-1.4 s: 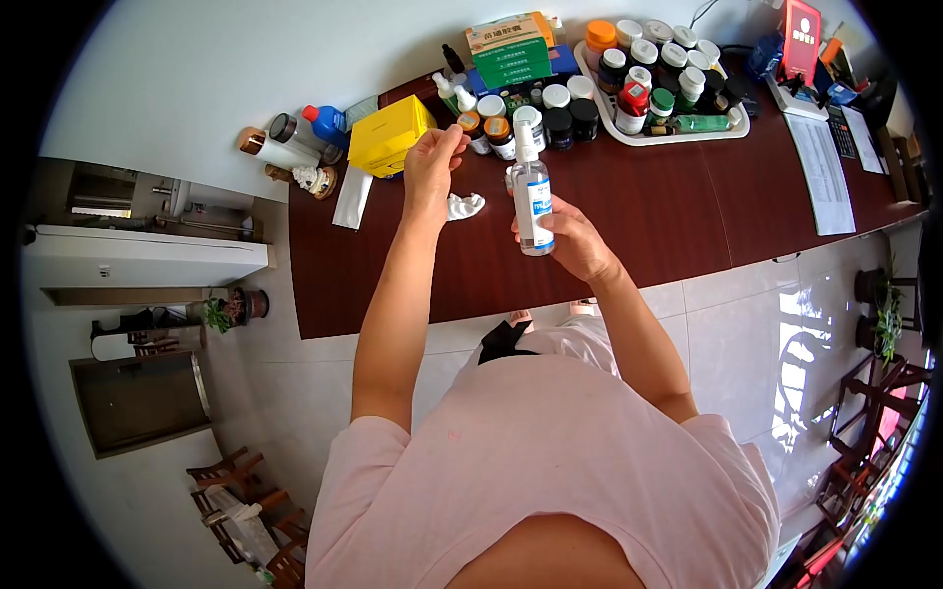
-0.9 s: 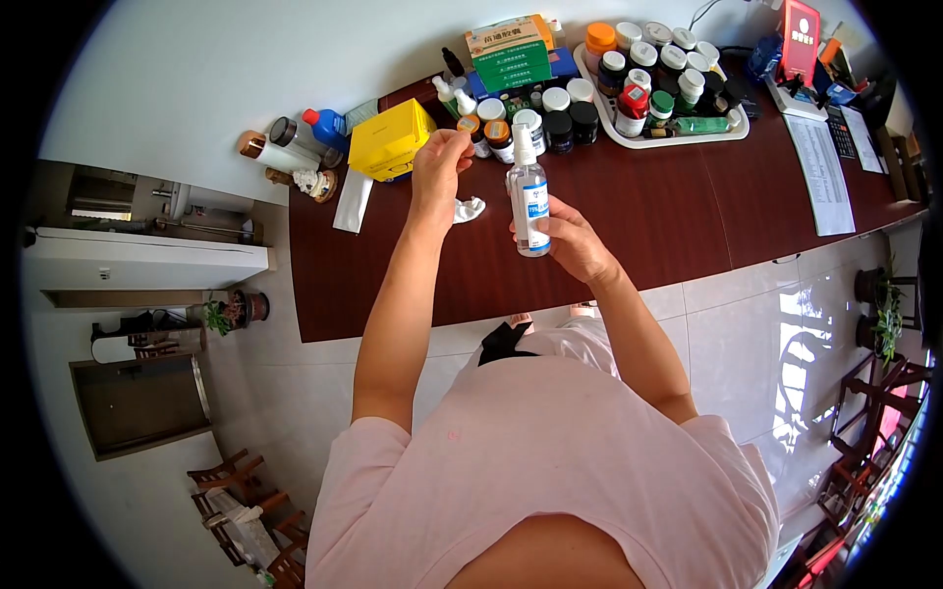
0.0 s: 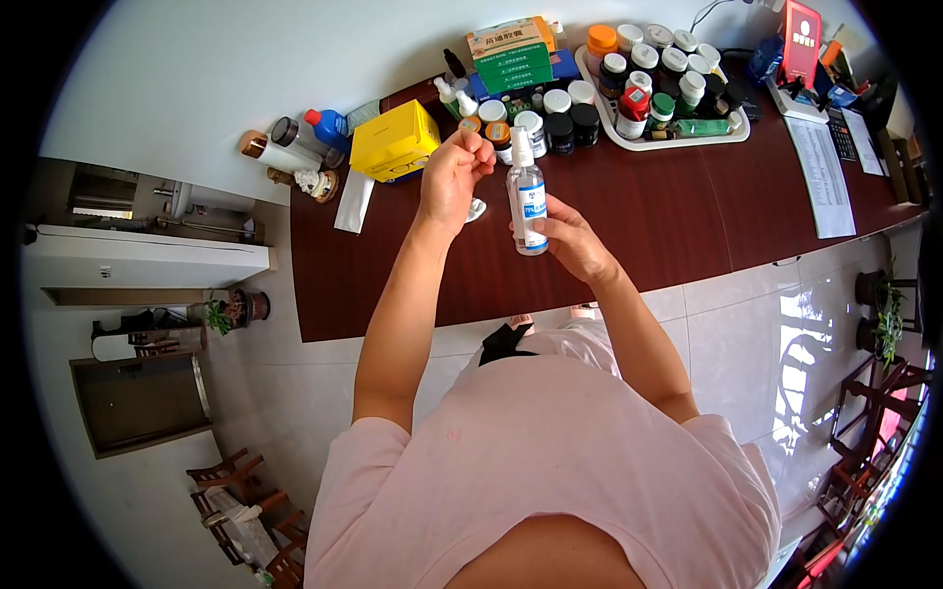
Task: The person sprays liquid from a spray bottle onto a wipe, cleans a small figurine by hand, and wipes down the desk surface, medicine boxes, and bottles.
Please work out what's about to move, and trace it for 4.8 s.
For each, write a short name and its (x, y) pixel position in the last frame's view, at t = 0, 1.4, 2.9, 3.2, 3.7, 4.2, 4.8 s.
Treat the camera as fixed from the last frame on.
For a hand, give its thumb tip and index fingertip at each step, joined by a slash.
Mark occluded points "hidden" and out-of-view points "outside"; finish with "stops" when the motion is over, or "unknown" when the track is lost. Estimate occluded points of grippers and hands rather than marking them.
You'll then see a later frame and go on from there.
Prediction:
clear spray bottle with blue and white label: (528, 200) (568, 193) (583, 188) (589, 169) (550, 165) (509, 178) (484, 176)
small spray bottle with blue label and white cap: hidden (519, 190) (521, 190) (522, 186) (503, 165) (441, 165) (426, 148)
left hand: (468, 152)/(470, 151) (522, 189)/(512, 167) (518, 190)/(514, 175) (519, 187)/(514, 173) (501, 168)/(497, 152) (435, 164)/(426, 153) (422, 151)/(413, 144)
right hand: (535, 221)/(516, 198) (556, 206)/(557, 188) (566, 207)/(573, 186) (574, 185)/(588, 166) (538, 182)/(550, 157) (496, 195)/(506, 169) (466, 184)/(478, 159)

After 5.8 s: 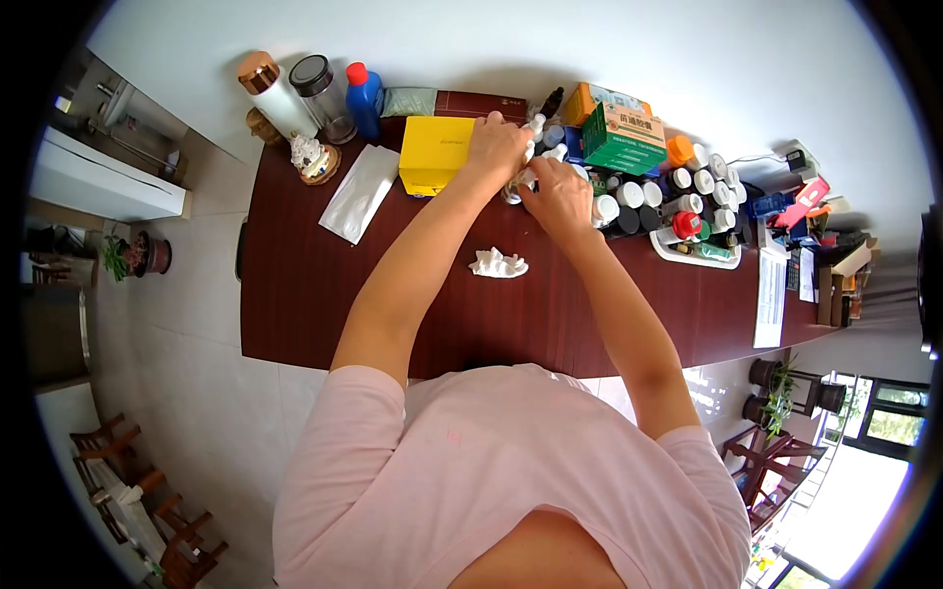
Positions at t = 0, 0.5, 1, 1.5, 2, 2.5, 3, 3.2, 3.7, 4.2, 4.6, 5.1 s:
crumpled white tissue: (498, 265) (498, 265) (491, 266) (524, 227) (448, 316) (414, 321) (422, 292) (410, 281) (387, 263) (382, 257) (325, 219) (325, 219)
left hand: (520, 153)/(523, 144) (521, 151)/(526, 136) (475, 242)/(474, 238) (472, 296)/(471, 291) (439, 297)/(437, 290) (412, 314)/(408, 301) (314, 220)/(323, 223) (306, 182)/(313, 188) (319, 165)/(322, 171) (312, 164)/(290, 153) (314, 155)/(301, 144) (313, 166)/(301, 158)
right hand: (525, 184)/(533, 170) (531, 175)/(540, 163) (504, 276)/(497, 266) (528, 243)/(528, 232) (460, 316)/(454, 306) (430, 317)/(428, 304) (438, 293)/(435, 280) (432, 283)/(430, 270) (427, 273)/(434, 259) (428, 272)/(436, 259) (348, 215)/(355, 204) (334, 178)/(337, 180)

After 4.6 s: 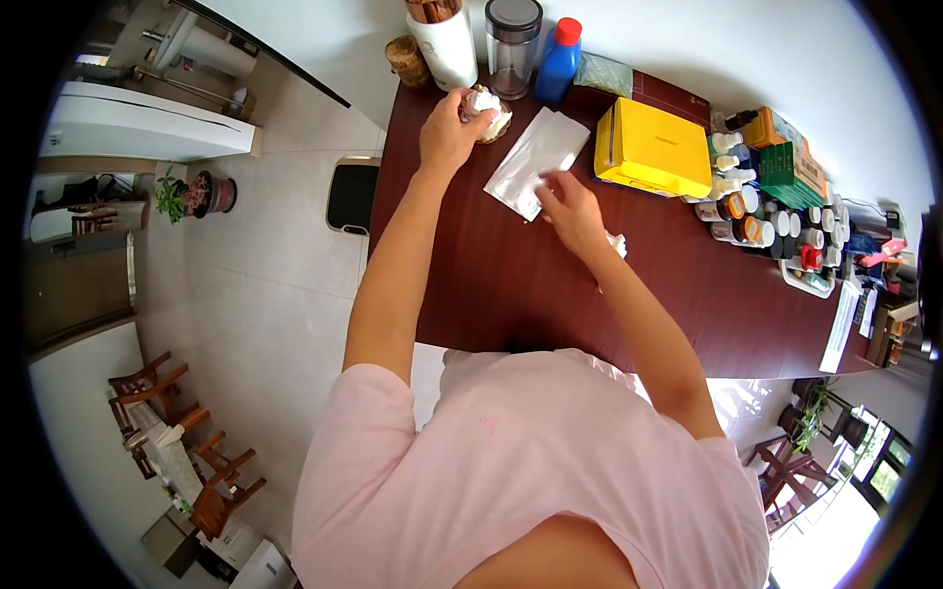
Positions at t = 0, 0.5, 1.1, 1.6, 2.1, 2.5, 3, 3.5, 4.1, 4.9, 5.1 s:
pale yellowish wipe: hidden (502, 148) (628, 381) (614, 480) (515, 154) (493, 141) stops
left hand: (495, 113)/(471, 94) (497, 127)/(472, 112) (501, 125)/(474, 110) (508, 114)/(473, 107) (507, 96)/(477, 108) (508, 97)/(477, 111) (508, 96)/(479, 111) (507, 97)/(479, 111) (505, 97)/(479, 107) (505, 111)/(481, 111) (504, 111)/(481, 110)
right hand: (538, 193)/(541, 179) (513, 143)/(512, 144) (673, 318)/(668, 308) (650, 474)/(659, 452) (526, 149)/(525, 149) (508, 134)/(506, 138) (505, 134)/(501, 141) (497, 136)/(493, 133) (490, 150)/(495, 135) (487, 152)/(508, 139) (483, 139)/(496, 142)

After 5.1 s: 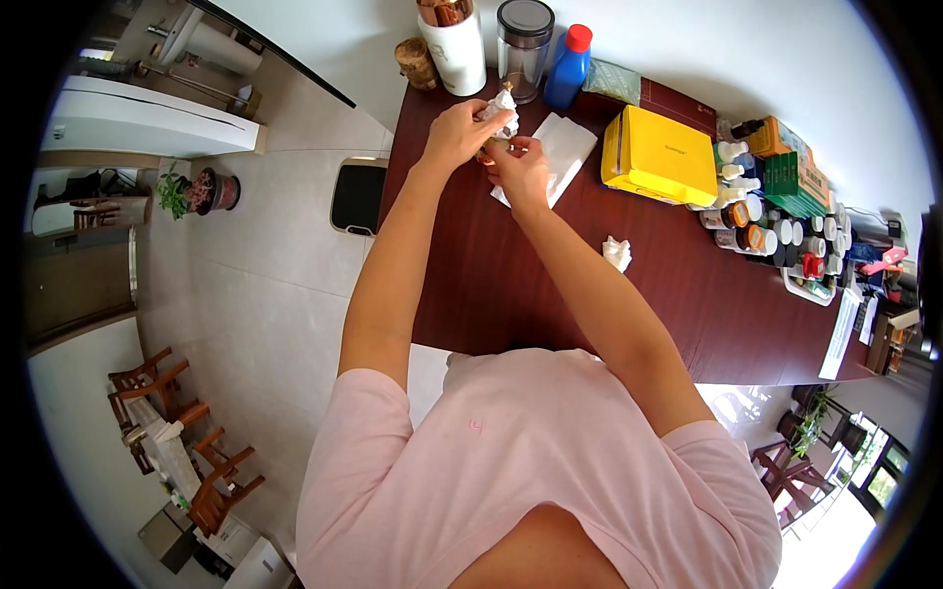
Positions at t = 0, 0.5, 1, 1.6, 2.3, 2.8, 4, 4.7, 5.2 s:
small white ornate figurine: (500, 119) (500, 125) (496, 132) (494, 135) (495, 134) (495, 124) (462, 150) (482, 131) (483, 127)
pale yellowish wipe: (498, 146) (504, 151) (509, 151) (514, 155) (514, 147) (516, 150) (492, 131) (521, 143) (500, 150)
left hand: (513, 116)/(490, 114) (509, 120)/(487, 114) (505, 137)/(487, 117) (504, 147)/(485, 120) (509, 133)/(484, 120) (507, 113)/(484, 118) (450, 123)/(452, 140) (486, 109)/(472, 116) (493, 113)/(473, 117)
right hand: (492, 144)/(504, 147) (515, 155)/(514, 156) (518, 157)/(519, 156) (529, 178)/(529, 176) (511, 153)/(521, 147) (519, 156)/(520, 156) (504, 134)/(510, 127) (530, 148)/(532, 150) (504, 153)/(507, 154)

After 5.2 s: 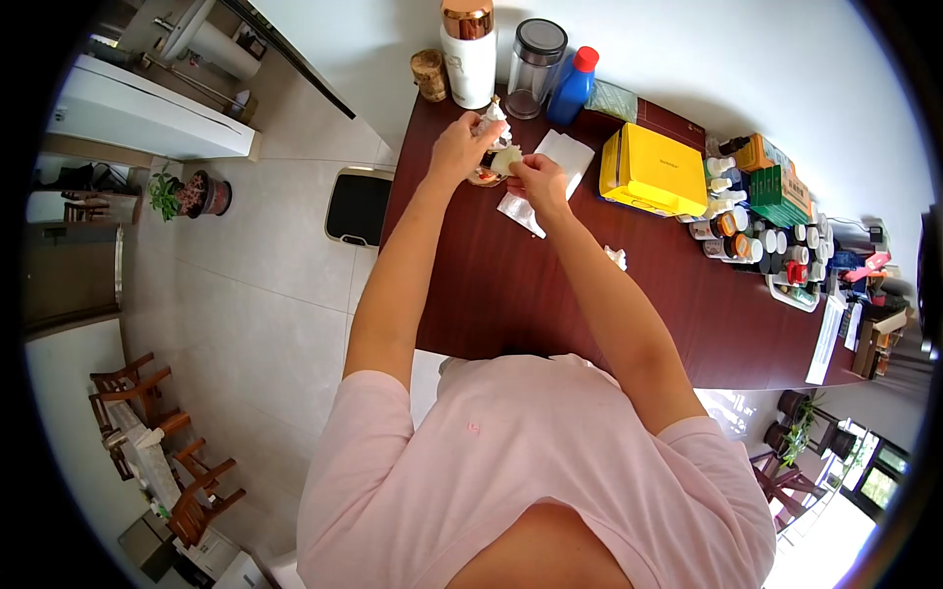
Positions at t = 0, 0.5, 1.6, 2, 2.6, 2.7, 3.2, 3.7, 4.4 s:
small white ornate figurine: (492, 138) (491, 149) (489, 156) stops
pale yellowish wipe: (507, 161) (500, 166) (498, 149) (500, 148) (511, 171) (506, 181) (494, 178) (498, 192) (497, 177)
left hand: (504, 125)/(482, 129) (499, 148)/(482, 132) (496, 170)/(483, 140) (497, 169)/(483, 140) (483, 173)/(465, 150) (508, 193)/(499, 178) (467, 186)/(467, 178) (468, 188)/(475, 188) (487, 201)/(478, 180)
right hand: (511, 164)/(512, 165) (507, 167)/(507, 166) (515, 148)/(507, 140) (507, 148)/(494, 142) (522, 173)/(522, 169) (514, 176)/(510, 175) (533, 171)/(526, 172) (520, 176)/(512, 180) (519, 162)/(508, 164)

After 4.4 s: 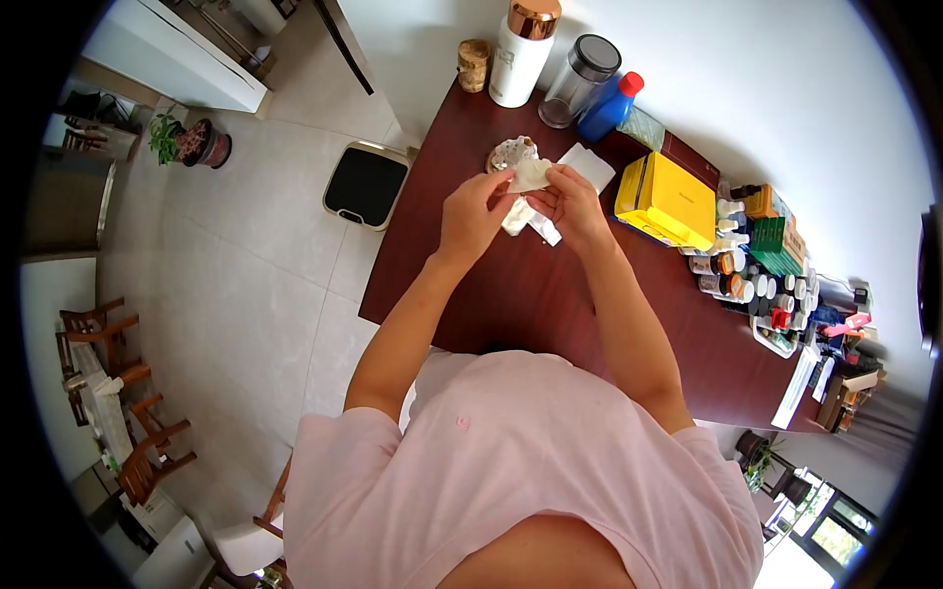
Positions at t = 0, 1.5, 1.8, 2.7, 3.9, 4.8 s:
pale yellowish wipe: (528, 178) (525, 136) (529, 159) (525, 170) (508, 147) (546, 139)
left hand: (514, 199)/(509, 178) (519, 159)/(522, 140) (529, 147)/(526, 137) (530, 159)/(527, 131) (502, 154)/(505, 136) (520, 164)/(503, 129)
right hand: (552, 168)/(539, 168) (521, 171)/(530, 142) (533, 171)/(531, 146) (528, 171)/(529, 140) (509, 168)/(526, 138) (558, 152)/(554, 141)

